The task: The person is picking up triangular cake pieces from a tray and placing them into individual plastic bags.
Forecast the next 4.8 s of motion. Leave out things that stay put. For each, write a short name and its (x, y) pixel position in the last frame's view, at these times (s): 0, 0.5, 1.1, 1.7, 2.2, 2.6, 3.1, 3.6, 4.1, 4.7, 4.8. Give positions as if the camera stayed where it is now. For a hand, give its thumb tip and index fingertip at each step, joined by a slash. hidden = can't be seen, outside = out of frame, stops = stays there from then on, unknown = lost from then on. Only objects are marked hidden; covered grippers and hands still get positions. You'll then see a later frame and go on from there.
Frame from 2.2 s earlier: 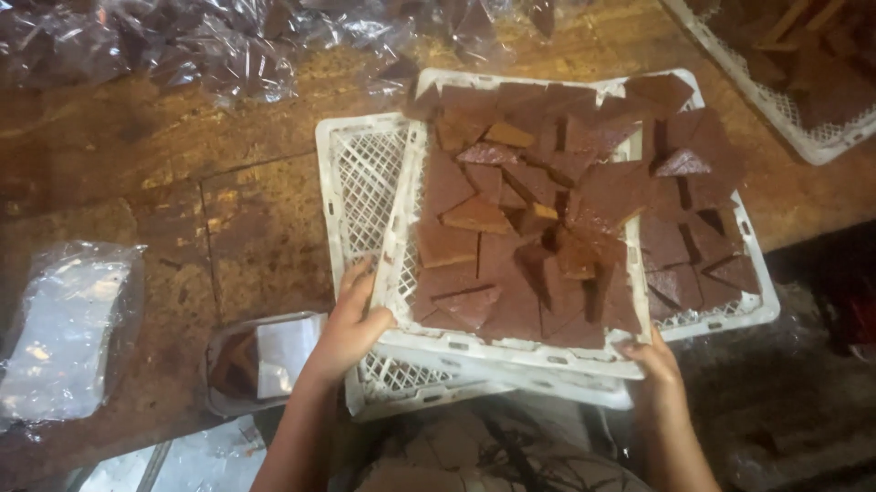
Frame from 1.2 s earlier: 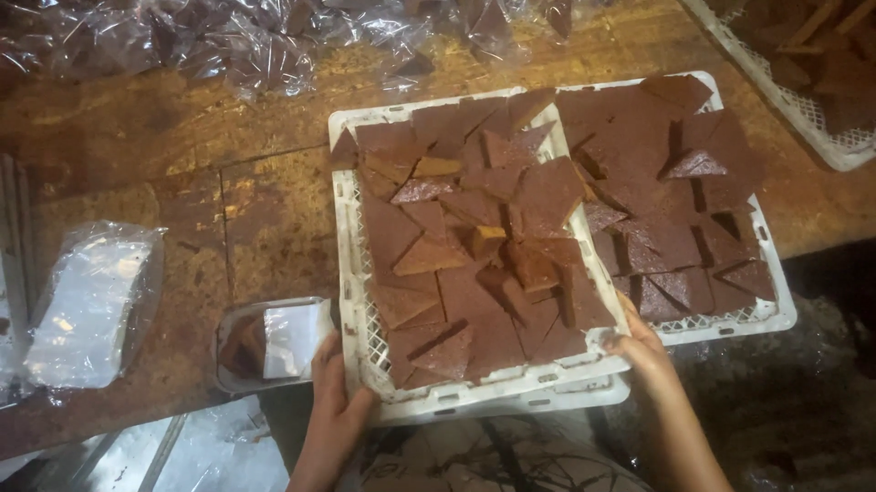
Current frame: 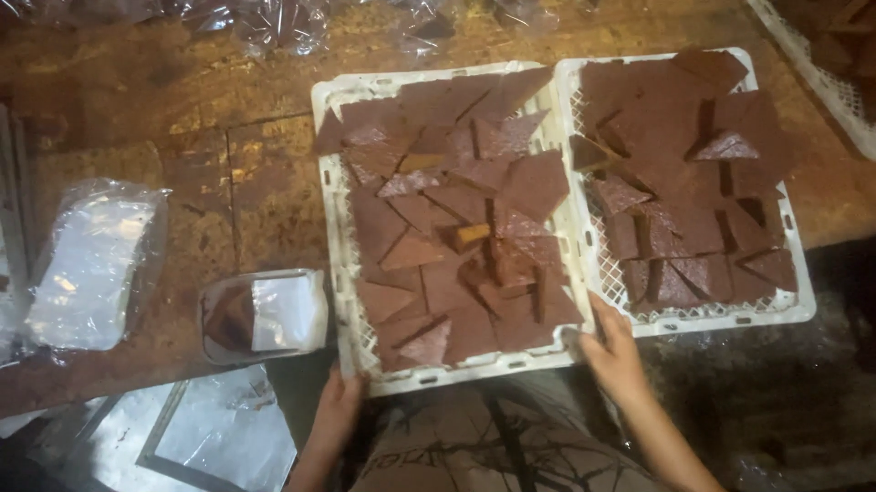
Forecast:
triangular brown cake piece: (471, 236) (471, 236) (471, 236) (471, 236) (457, 252) (431, 251) (423, 268) (318, 294) hidden hidden hidden
triangular brown cake piece: (480, 288) (480, 288) (480, 288) (480, 288) (480, 288) (480, 288) (480, 288) (480, 288) (486, 220) (351, 294) (385, 309)
small clear plastic bag: hidden hidden hidden hidden hidden (289, 300) (293, 289) (304, 282) hidden hidden hidden
small clear plastic bag: hidden hidden hidden hidden hidden hidden hidden hidden (299, 295) (311, 278) (328, 283)
left hand: (359, 371)/(355, 351) (372, 373)/(366, 352) (362, 394)/(363, 370) (352, 409)/(343, 384) (295, 436)/(315, 446) (305, 330)/(296, 329) (323, 312)/(317, 306) (323, 313)/(330, 268) (323, 327)/(325, 308) (338, 317)/(339, 267) (359, 309)/(369, 276)
right hand: (581, 336)/(589, 294) (590, 364)/(603, 328) (643, 477)/(644, 476) (649, 461)/(635, 461) (485, 287)/(465, 232) (465, 267)/(457, 243) (461, 277)/(450, 254) (380, 314)/(345, 300) (454, 218)/(465, 181) (393, 319)/(351, 291) (384, 328)/(365, 299)

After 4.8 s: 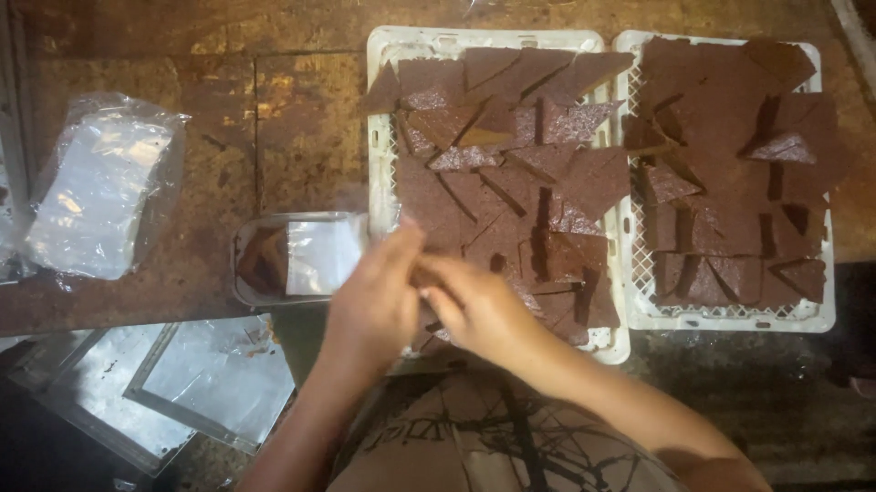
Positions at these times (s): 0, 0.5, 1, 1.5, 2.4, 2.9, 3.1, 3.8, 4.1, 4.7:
triangular brown cake piece: (449, 240) (446, 244) (460, 226) (472, 268) hidden hidden hidden hidden hidden hidden
triangular brown cake piece: hidden hidden hidden hidden (511, 302) (477, 275) (504, 294) hidden hidden hidden
triangular brown cake piece: (460, 334) (460, 334) (460, 334) (460, 334) (460, 334) (460, 334) (460, 334) (460, 292) (497, 265) hidden
small clear plastic bag: hidden (321, 246) (328, 248) (419, 242) hidden hidden hidden hidden hidden hidden
small clear plastic bag: hidden hidden hidden hidden (329, 242) (439, 255) (496, 301) hidden hidden hidden
small clear plastic bag: hidden hidden hidden hidden hidden hidden hidden (327, 244) (454, 247) hidden
left hand: (401, 271)/(418, 237) (347, 276)/(346, 263) (339, 249)/(341, 245) (448, 291)/(465, 253) (339, 276)/(348, 264) (450, 300)/(475, 253) (446, 330)/(491, 309) (356, 282)/(361, 256) (476, 317)/(495, 289) (368, 273)/(349, 266)
right hand: (427, 293)/(410, 261) (438, 287)/(434, 224) (471, 249)/(470, 217) (457, 280)/(468, 266) (502, 319)/(503, 245) (475, 296)/(464, 271) (519, 288)/(491, 270) (474, 328)/(468, 291) (479, 266)/(484, 246) (443, 367)/(426, 334)

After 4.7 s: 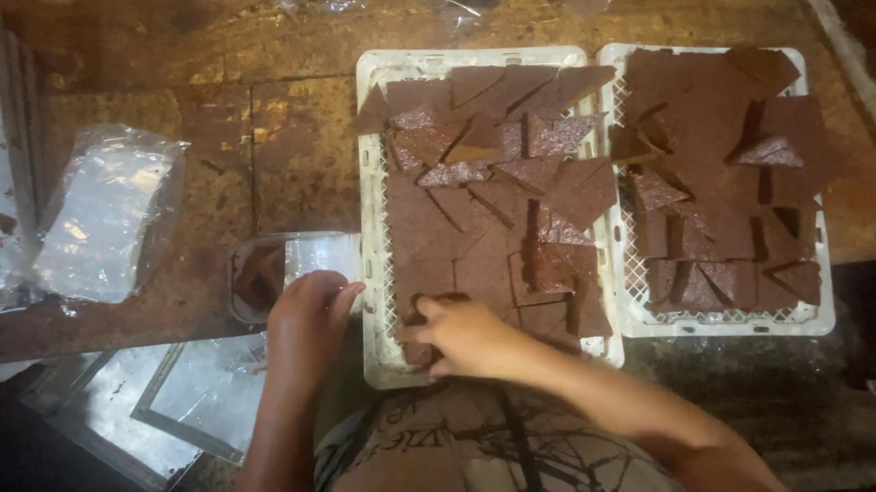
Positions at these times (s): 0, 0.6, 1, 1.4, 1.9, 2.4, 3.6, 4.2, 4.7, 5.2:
triangular brown cake piece: (419, 336) (433, 267) (402, 283) (405, 279) (462, 220) hidden hidden hidden hidden hidden
triangular brown cake piece: hidden hidden hidden hidden hidden (505, 300) (463, 209) hidden hidden hidden
triangular brown cake piece: hidden hidden hidden hidden hidden (418, 286) (418, 286) (418, 286) (417, 283) (484, 228)
small clear plastic bag: (322, 260) (333, 258) (351, 257) (359, 260) (449, 209) hidden hidden hidden hidden hidden
small clear plastic bag: hidden hidden hidden hidden hidden (321, 264) (438, 199) hidden hidden hidden
left hand: (363, 288)/(344, 282) (374, 299)/(380, 252) (382, 291)/(394, 245) (384, 283)/(393, 239) (390, 291)/(386, 266) (348, 293)/(344, 283) (388, 291)/(396, 271) (347, 297)/(347, 286) (348, 287)/(347, 281) (370, 288)/(375, 262)
right hand: (437, 380)/(421, 347) (464, 282)/(450, 259) (437, 317)/(409, 292) (444, 305)/(417, 291) (493, 250)/(462, 195) (517, 329)/(498, 277) (490, 251)/(463, 200) (478, 259)/(456, 244) (431, 329)/(407, 307) (510, 251)/(504, 233)

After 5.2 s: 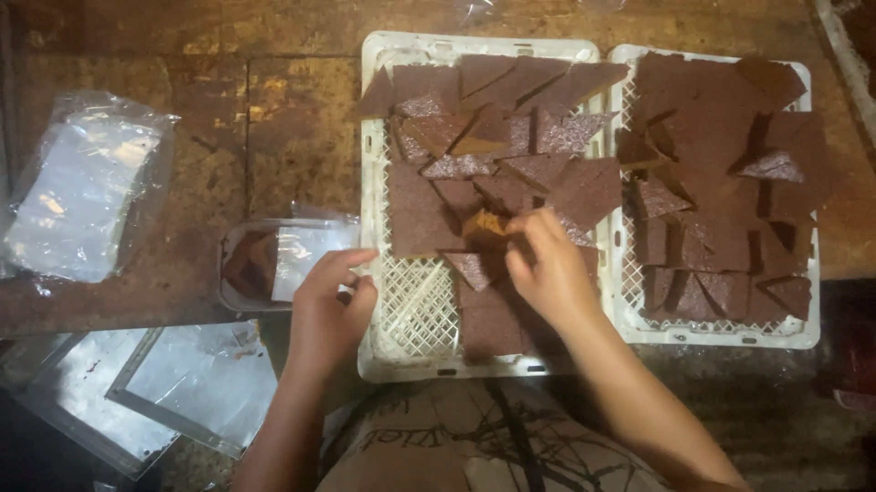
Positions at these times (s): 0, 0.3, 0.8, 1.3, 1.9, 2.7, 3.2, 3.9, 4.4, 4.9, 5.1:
triangular brown cake piece: (487, 227) (424, 272) (484, 240) hidden hidden hidden hidden hidden hidden hidden hidden
triangular brown cake piece: (472, 268) (475, 269) (479, 270) (484, 272) (433, 287) hidden hidden hidden hidden hidden hidden
triangular brown cake piece: hidden (461, 205) (461, 205) (461, 205) (461, 205) (463, 206) (436, 255) (442, 284) hidden hidden hidden
triangular brown cake piece: hidden hidden hidden (503, 204) (503, 204) (503, 204) (503, 204) (503, 204) (484, 201) (416, 275) (460, 275)
small clear plastic bag: (322, 249) (349, 231) (474, 261) hidden hidden hidden hidden hidden hidden hidden hidden
small clear plastic bag: hidden hidden hidden (317, 258) (385, 258) hidden hidden hidden hidden hidden hidden
small clear plastic bag: hidden hidden hidden hidden hidden (315, 261) (322, 263) (408, 273) hidden hidden hidden
small clear plastic bag: hidden hidden hidden hidden hidden hidden hidden hidden (313, 259) (359, 261) (453, 279)
left hand: (368, 283)/(374, 257) (400, 283)/(412, 236) (401, 290)/(412, 259) (340, 294)/(340, 279) (415, 325)/(441, 271) (333, 291)/(334, 279) (355, 313)/(366, 267) (416, 344)/(456, 300) (336, 288)/(335, 283) (392, 303)/(417, 258) (424, 320)/(451, 310)
right hand: (513, 252)/(508, 234) (465, 300)/(439, 280) (503, 260)/(471, 210) (492, 323)/(483, 280) (435, 308)/(414, 270) (463, 233)/(464, 195) (462, 264)/(445, 249) (447, 292)/(422, 273) (498, 229)/(506, 210) (417, 300)/(407, 268) (463, 290)/(436, 263)

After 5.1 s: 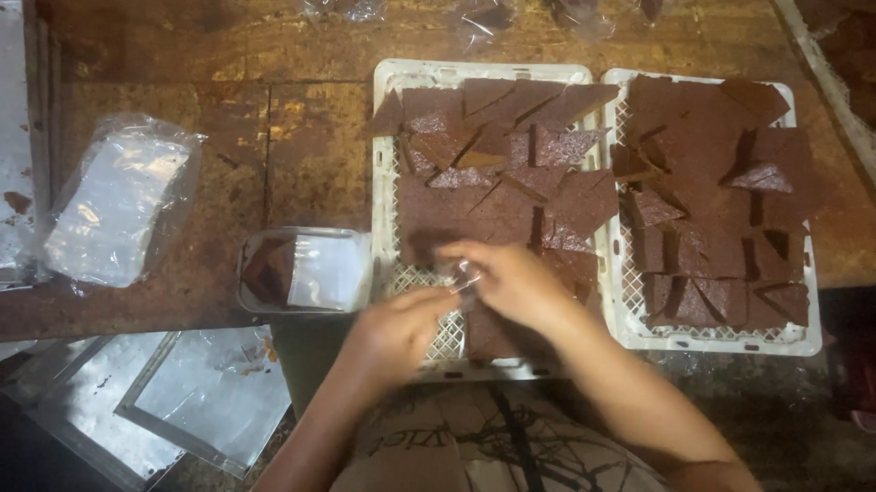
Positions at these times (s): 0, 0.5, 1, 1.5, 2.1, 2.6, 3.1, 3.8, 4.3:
triangular brown cake piece: (537, 182) (528, 187) (414, 262) (412, 280) (415, 306) (528, 38) hidden hidden hidden
triangular brown cake piece: hidden hidden (567, 234) (567, 234) (567, 234) (560, 233) (555, 233) (488, 282) hidden
triangular brown cake piece: hidden hidden hidden hidden hidden hidden hidden (583, 261) (555, 272)
small clear plastic bag: hidden (330, 258) (362, 255) (396, 288) (369, 255) (493, 60) hidden hidden hidden
small clear plastic bag: hidden hidden hidden hidden hidden hidden (333, 261) (475, 276) hidden
left hand: (431, 315)/(457, 306) (347, 284)/(347, 273) (405, 298)/(421, 247) (437, 314)/(475, 284) (385, 319)/(410, 259) (356, 280)/(367, 264) (360, 293)/(356, 278) (443, 312)/(469, 288) (370, 281)/(368, 282)
right hand: (468, 285)/(442, 261) (539, 212)/(534, 168) (448, 280)/(429, 259) (451, 293)/(435, 300) (435, 318)/(416, 300) (555, 220)/(582, 159) (533, 251)/(545, 211) (489, 281)/(473, 218) (543, 306)/(537, 255)

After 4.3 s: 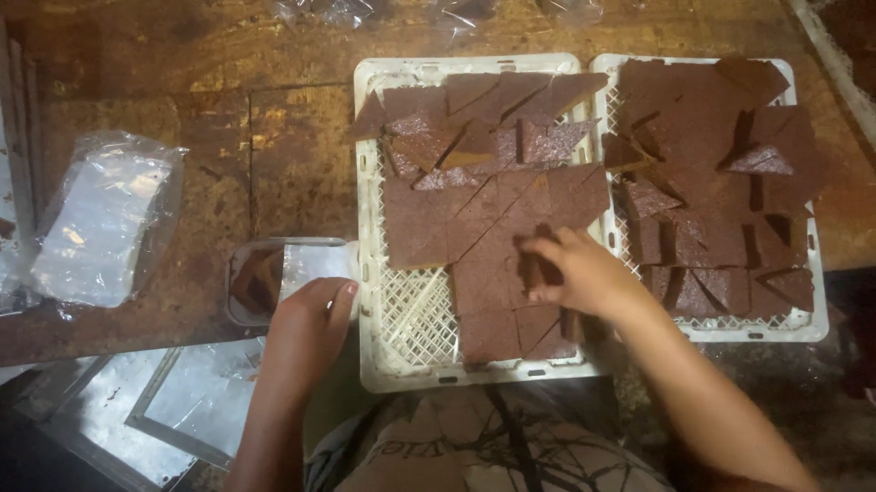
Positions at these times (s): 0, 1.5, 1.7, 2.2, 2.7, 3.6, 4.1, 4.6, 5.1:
triangular brown cake piece: (545, 269) (471, 297) (508, 233) hidden hidden hidden hidden hidden hidden
triangular brown cake piece: hidden hidden hidden (570, 298) (472, 245) (467, 289) hidden hidden hidden
triangular brown cake piece: hidden hidden hidden (564, 259) (564, 259) (564, 259) (560, 261) (473, 276) (484, 309)
small clear plastic bag: (318, 269) (424, 285) (481, 224) hidden hidden hidden hidden hidden hidden
small clear plastic bag: hidden hidden hidden (316, 265) (325, 269) (436, 283) hidden hidden hidden
small clear plastic bag: hidden hidden hidden hidden hidden hidden (317, 268) (379, 269) (461, 296)
left hand: (355, 289)/(354, 290) (450, 346)/(479, 301) (361, 296)/(365, 281) (332, 296)/(330, 288) (362, 304)/(371, 275) (472, 353)/(491, 315) (347, 297)/(334, 296) (399, 312)/(417, 268) (462, 361)/(501, 340)
right hand: (534, 304)/(527, 252) (489, 315)/(435, 276) (552, 270)/(530, 220) (553, 331)/(569, 298) (482, 295)/(479, 264) (468, 319)/(437, 272) (563, 264)/(580, 253) (491, 294)/(500, 274) (488, 321)/(454, 274)

